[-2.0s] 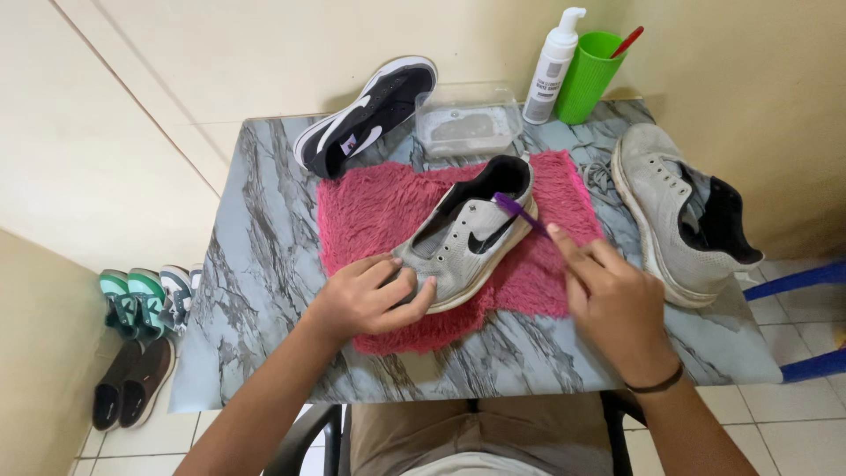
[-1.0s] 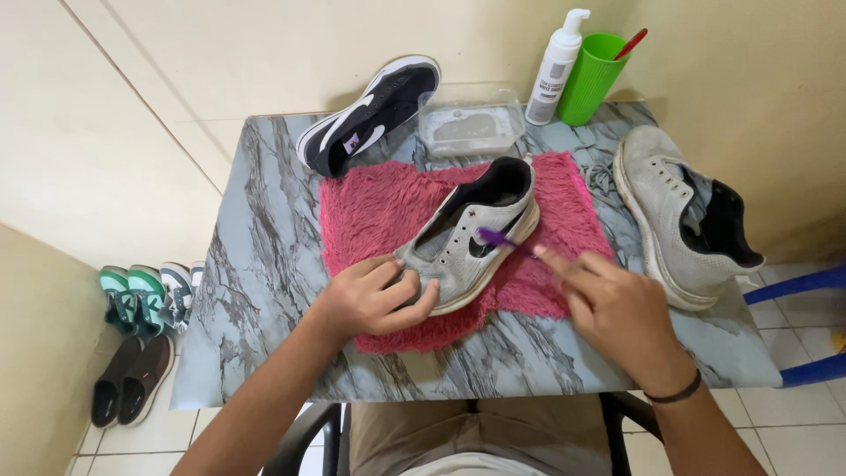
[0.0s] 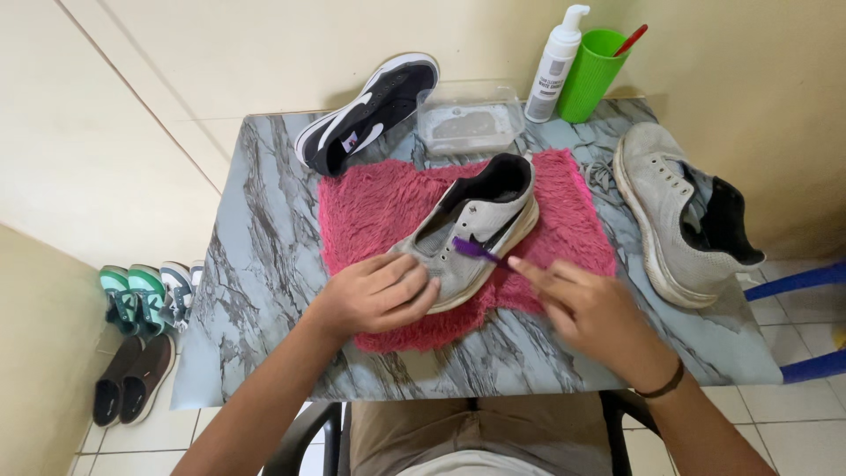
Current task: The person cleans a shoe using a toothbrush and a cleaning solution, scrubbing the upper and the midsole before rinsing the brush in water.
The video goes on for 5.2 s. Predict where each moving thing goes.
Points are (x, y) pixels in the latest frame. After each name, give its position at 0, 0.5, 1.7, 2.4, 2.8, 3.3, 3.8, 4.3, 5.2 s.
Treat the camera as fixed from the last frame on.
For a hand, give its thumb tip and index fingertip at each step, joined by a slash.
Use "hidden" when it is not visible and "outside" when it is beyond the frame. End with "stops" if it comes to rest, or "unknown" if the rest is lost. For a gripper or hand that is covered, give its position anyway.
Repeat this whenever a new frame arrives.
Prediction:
purple toothbrush: (500, 260) (520, 244) (502, 263) (499, 269) (501, 262) (491, 273) (482, 283) (513, 252) (492, 277)
left hand: (430, 290)/(440, 291) (426, 284)/(433, 281) (432, 266)/(453, 221) (521, 226)/(533, 152) (517, 224)/(531, 166) (515, 230)/(531, 180) (507, 229)/(487, 204) (505, 222)/(474, 226) (496, 241)/(485, 234)
right hand: (546, 294)/(515, 271) (559, 278)/(535, 250) (549, 293)/(519, 267) (542, 298)/(511, 271) (544, 294)/(515, 265) (537, 305)/(506, 275) (524, 315)/(494, 291) (548, 292)/(525, 257) (533, 310)/(504, 282)

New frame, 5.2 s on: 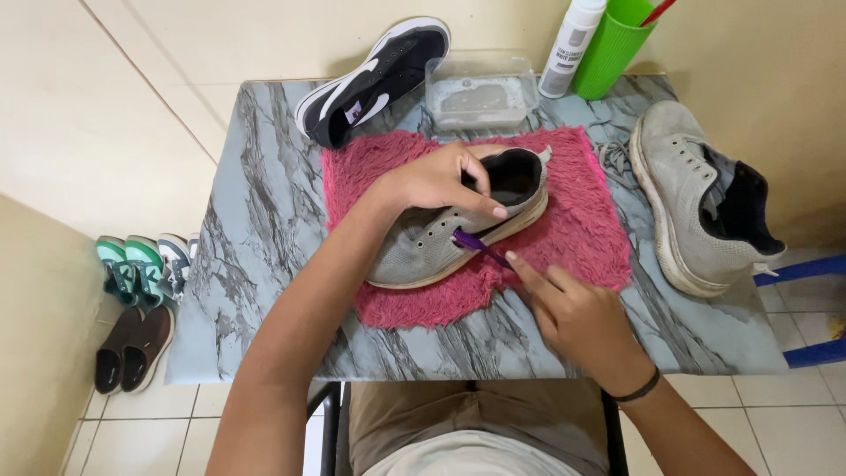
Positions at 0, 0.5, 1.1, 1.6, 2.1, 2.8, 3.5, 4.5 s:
purple toothbrush: (497, 258) (495, 255) (484, 275) (554, 83) (521, 91) (543, 108) (555, 98) (486, 247)
grey sneaker with black swoosh: (457, 222) (458, 222) (455, 223) (458, 225) (456, 222) (454, 217) (449, 200) (455, 204)
left hand: (503, 221)/(492, 213) (501, 213)/(491, 210) (500, 211)/(485, 207) (504, 213)/(547, 169) (518, 208)/(545, 169) (517, 210)/(535, 153) (500, 186)/(527, 127) (507, 182)/(524, 116)
right hand: (538, 292)/(509, 263) (531, 292)/(505, 260) (531, 302)/(498, 277) (575, 105)/(559, 82) (524, 96)/(523, 90) (564, 117)/(554, 113) (578, 110)/(566, 105) (531, 274)/(503, 252)

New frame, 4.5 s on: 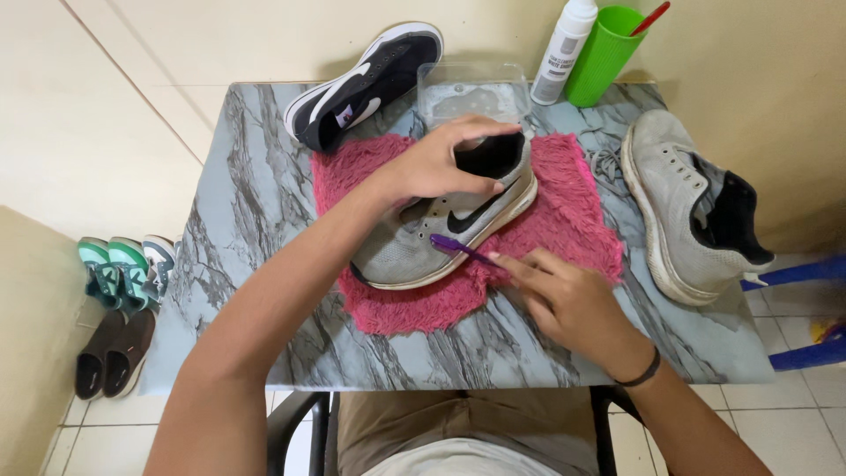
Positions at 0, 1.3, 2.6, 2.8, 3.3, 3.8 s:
purple toothbrush: (478, 258) (486, 242) (480, 245) (490, 224) (501, 218) (471, 255)
left hand: (500, 193)/(517, 127) (499, 200)/(517, 138) (501, 202)/(521, 140) (501, 202)/(521, 140) (501, 202)/(520, 140) (504, 208)/(535, 144)
right hand: (523, 286)/(495, 264) (523, 283)/(496, 250) (527, 258)/(495, 247) (533, 236)/(501, 218) (542, 241)/(515, 218) (520, 274)/(489, 258)

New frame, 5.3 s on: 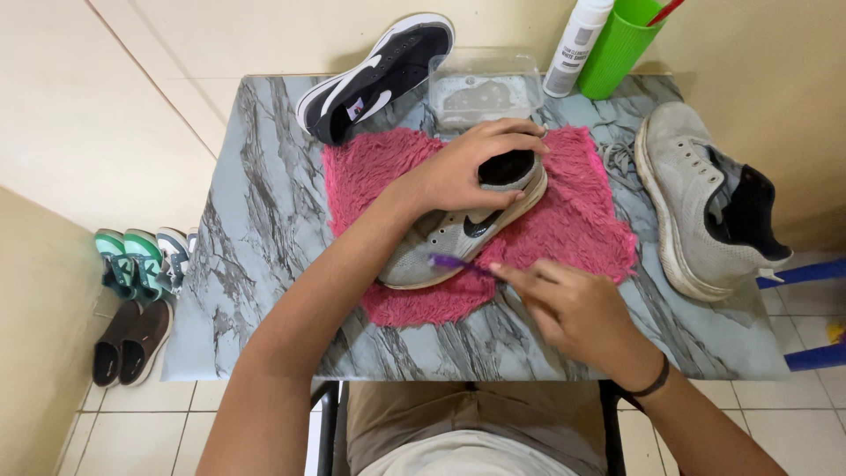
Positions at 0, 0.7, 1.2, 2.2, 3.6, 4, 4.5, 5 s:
purple toothbrush: (480, 270) (505, 237) (483, 272) (520, 241) (510, 243) (462, 277) (462, 242) (465, 251)
left hand: (524, 198)/(549, 148) (524, 198)/(546, 151) (522, 198)/(547, 150) (524, 196)/(548, 148) (527, 177)/(548, 147) stops
right hand: (530, 295)/(497, 274) (546, 278)/(520, 244) (519, 310)/(494, 280) (559, 288)/(537, 256) (548, 283)/(524, 257) (509, 318)/(472, 274) (501, 281)/(475, 248) (503, 291)/(473, 248)

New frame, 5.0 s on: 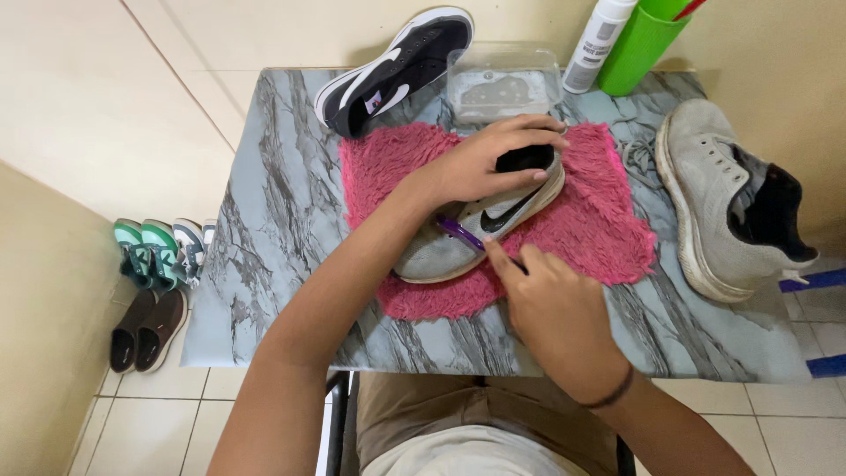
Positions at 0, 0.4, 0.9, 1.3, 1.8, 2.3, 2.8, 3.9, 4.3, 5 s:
purple toothbrush: (481, 246) (477, 259) (583, 132) (552, 78) (524, 95) (548, 92) (553, 105) (565, 109) stops
grey sneaker with black swoosh: (480, 212) (480, 211) (480, 215) (482, 214) (480, 213) (478, 211) (478, 206) (475, 198) stops
left hand: (547, 174)/(568, 149) (547, 173)/(568, 150) (545, 175)/(569, 147) (534, 203)/(565, 150) (531, 203)/(564, 148) (524, 194)/(563, 146) (530, 190)/(558, 124) (517, 175)/(501, 165) (508, 157)/(492, 147) (521, 170)/(499, 170)
right hand: (518, 287)/(489, 243) (540, 299)/(492, 259) (608, 164)/(593, 127) (561, 83)/(578, 76) (540, 97)/(543, 90) (566, 95)/(565, 93) (570, 116)/(565, 108) (581, 130)/(582, 112) (576, 131)/(576, 114) (581, 133)/(572, 120)

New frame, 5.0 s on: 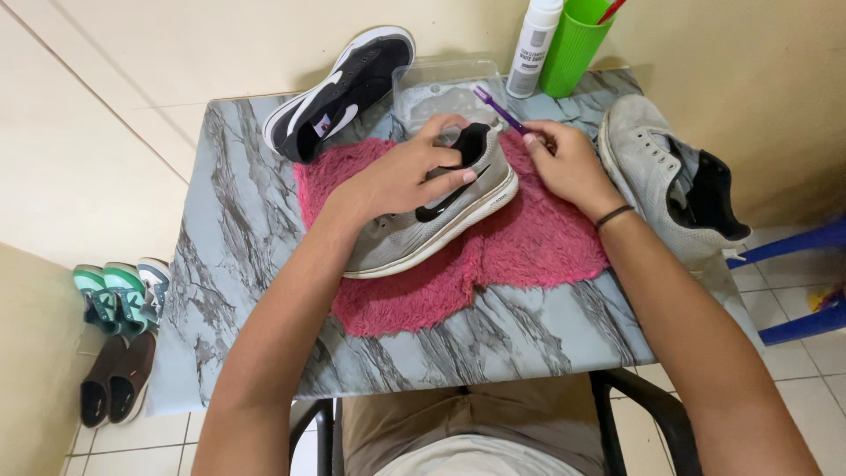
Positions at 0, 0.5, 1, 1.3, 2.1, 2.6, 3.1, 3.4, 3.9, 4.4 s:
purple toothbrush: (512, 120) (540, 144) (549, 205) (521, 234) (459, 266) (452, 261) (440, 278) (439, 275) (444, 283) (476, 242)
grey sneaker with black swoosh: (431, 208) (422, 187) (430, 213) stops
left hand: (470, 180)/(451, 181) (451, 147)/(449, 116) (469, 182)/(497, 133) (478, 183)/(501, 137) (476, 190)/(496, 140) (477, 189)/(498, 141) (475, 191)/(499, 140) (476, 191)/(498, 142) (472, 189)/(498, 142) (477, 180)/(496, 143)
right hand: (528, 136)/(520, 124) (565, 180)/(556, 156) (580, 236)/(565, 212) (552, 257)/(535, 236) (513, 295)/(477, 273) (502, 298)/(466, 266) (492, 310)/(455, 282) (491, 306)/(453, 278) (497, 320)/(458, 283) (523, 276)/(493, 249)

